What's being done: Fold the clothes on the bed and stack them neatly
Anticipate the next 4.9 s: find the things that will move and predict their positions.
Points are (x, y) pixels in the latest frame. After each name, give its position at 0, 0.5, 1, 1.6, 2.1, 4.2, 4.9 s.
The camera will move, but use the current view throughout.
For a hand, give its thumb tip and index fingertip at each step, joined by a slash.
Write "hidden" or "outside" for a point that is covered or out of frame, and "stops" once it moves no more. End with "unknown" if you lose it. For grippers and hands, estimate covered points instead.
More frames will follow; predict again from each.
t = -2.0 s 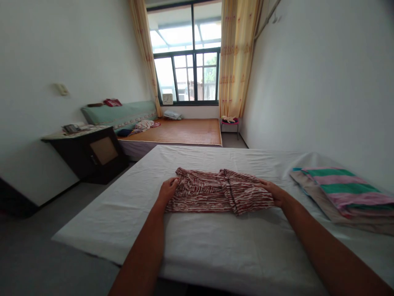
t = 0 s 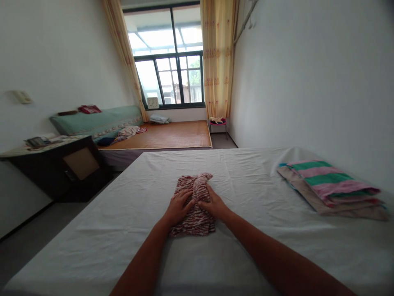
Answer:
red and white patterned garment: (195, 207) (242, 193) (330, 179) (337, 182) (337, 182) (251, 194) (148, 218)
green and pink striped shirt: (329, 178) (329, 178) hidden hidden hidden (235, 147) hidden
pink shirt with coral trim: (348, 201) (348, 201) hidden hidden hidden (245, 163) (175, 206)
beige garment: (314, 197) (314, 197) (314, 197) (314, 197) (314, 197) (254, 176) (205, 206)
turquoise shirt: hidden hidden (284, 162) (284, 162) (284, 162) (282, 161) (207, 161)
left hand: (194, 201)/(195, 192) (186, 192)/(188, 188) (187, 194)/(188, 190) (188, 196)/(189, 192) (187, 196)/(189, 192) (250, 169)/(247, 161) (147, 197)/(149, 196)
right hand: (199, 205)/(199, 186) (251, 183)/(244, 167) (351, 160)/(356, 155) (299, 172)/(296, 167) (306, 170)/(302, 165) (260, 166)/(258, 167) (200, 126)/(203, 129)

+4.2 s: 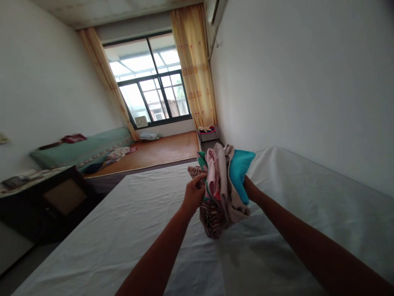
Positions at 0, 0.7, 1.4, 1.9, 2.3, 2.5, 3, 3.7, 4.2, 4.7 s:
red and white patterned garment: (208, 212) (99, 260) (70, 287) stops
green and pink striped shirt: (203, 161) hidden hidden hidden hidden hidden (158, 250) (158, 250) (164, 231) (134, 228)
pink shirt with coral trim: (213, 177) (145, 235) (145, 235) (145, 235) (145, 235) (158, 234) (134, 219) (90, 180) (56, 237) (56, 237)
beige garment: (226, 187) (180, 228) (172, 231) (102, 207) (34, 225) (26, 266) stops
turquoise shirt: (241, 171) (162, 185) (125, 213) stops
left hand: (211, 184)/(211, 176) (117, 230)/(122, 227) (115, 230)/(122, 224) (116, 231)/(122, 225) (113, 233)/(119, 228) (112, 233)/(118, 227) (113, 234)/(119, 227) (112, 235)/(118, 228) (113, 239)/(121, 232) (114, 239)/(121, 232)
right hand: (226, 178)/(225, 179) (157, 150)/(164, 151) (175, 219)/(180, 214) (154, 158)/(158, 158) (120, 159)/(124, 155) (156, 221)/(161, 217) (152, 176)/(156, 175) (134, 136)/(138, 140) (172, 221)/(173, 220) (151, 175)/(160, 171)

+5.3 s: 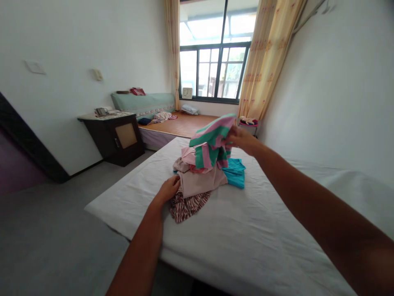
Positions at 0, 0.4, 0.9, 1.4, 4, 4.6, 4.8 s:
red and white patterned garment: (188, 206) (198, 195) (235, 184) (214, 172) (184, 187) stops
green and pink striped shirt: (212, 141) (214, 159) stops
beige garment: (200, 180) (200, 180) (200, 180) hidden (206, 159) (202, 163) (202, 163)
turquoise shirt: (234, 173) (234, 173) (234, 173) (234, 173) (284, 199) (301, 196) (284, 208)
left hand: (183, 180)/(184, 182) (208, 172)/(205, 174) (204, 155)/(196, 163) (194, 129)/(189, 138) (204, 173)/(204, 167) (235, 169)/(233, 170) (217, 169)/(215, 172)
right hand: (224, 137)/(224, 134) (209, 203)/(206, 193) (260, 143)/(271, 151) (261, 139)/(259, 118) (393, 213)/(389, 210) outside (392, 222)/(385, 224)

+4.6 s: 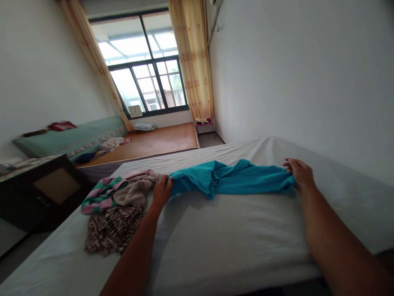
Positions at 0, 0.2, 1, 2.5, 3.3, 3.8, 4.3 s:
beige garment: (137, 189) (137, 189) (137, 189) (126, 189) (123, 191) stops
turquoise shirt: (229, 178) (223, 194) (220, 200) (224, 189) (223, 190) (223, 196) (229, 198)
left hand: (170, 180)/(171, 181) (157, 187)/(158, 190) (173, 200)/(185, 195) (137, 188)/(142, 188) (174, 195)/(174, 186) (165, 194)/(166, 195) (173, 175)/(172, 171)
right hand: (288, 161)/(286, 161) (278, 170)/(278, 173) (251, 179)/(249, 168) (232, 189)/(227, 184) (242, 192)/(241, 189) (268, 237)/(270, 243) unknown

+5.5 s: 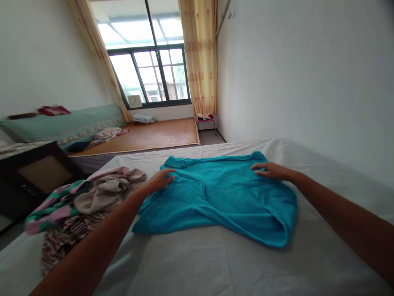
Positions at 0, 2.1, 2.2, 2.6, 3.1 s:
left hand: (172, 176)/(175, 171) (156, 210)/(161, 201) (157, 208)/(160, 199) (180, 207)/(181, 192) (177, 206)/(179, 191)
right hand: (255, 170)/(252, 166) (296, 178)/(295, 172) (293, 177)/(291, 167) (273, 186)/(270, 177) (239, 173)/(235, 166)

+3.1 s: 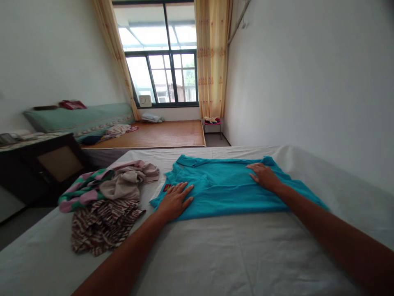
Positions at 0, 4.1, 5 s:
turquoise shirt: (229, 187) (237, 191) (231, 192)
left hand: (193, 199)/(194, 186) (196, 193)/(201, 181) (190, 183)/(187, 177)
right hand: (250, 174)/(246, 167) (293, 182)/(283, 175) (280, 178)/(279, 174)

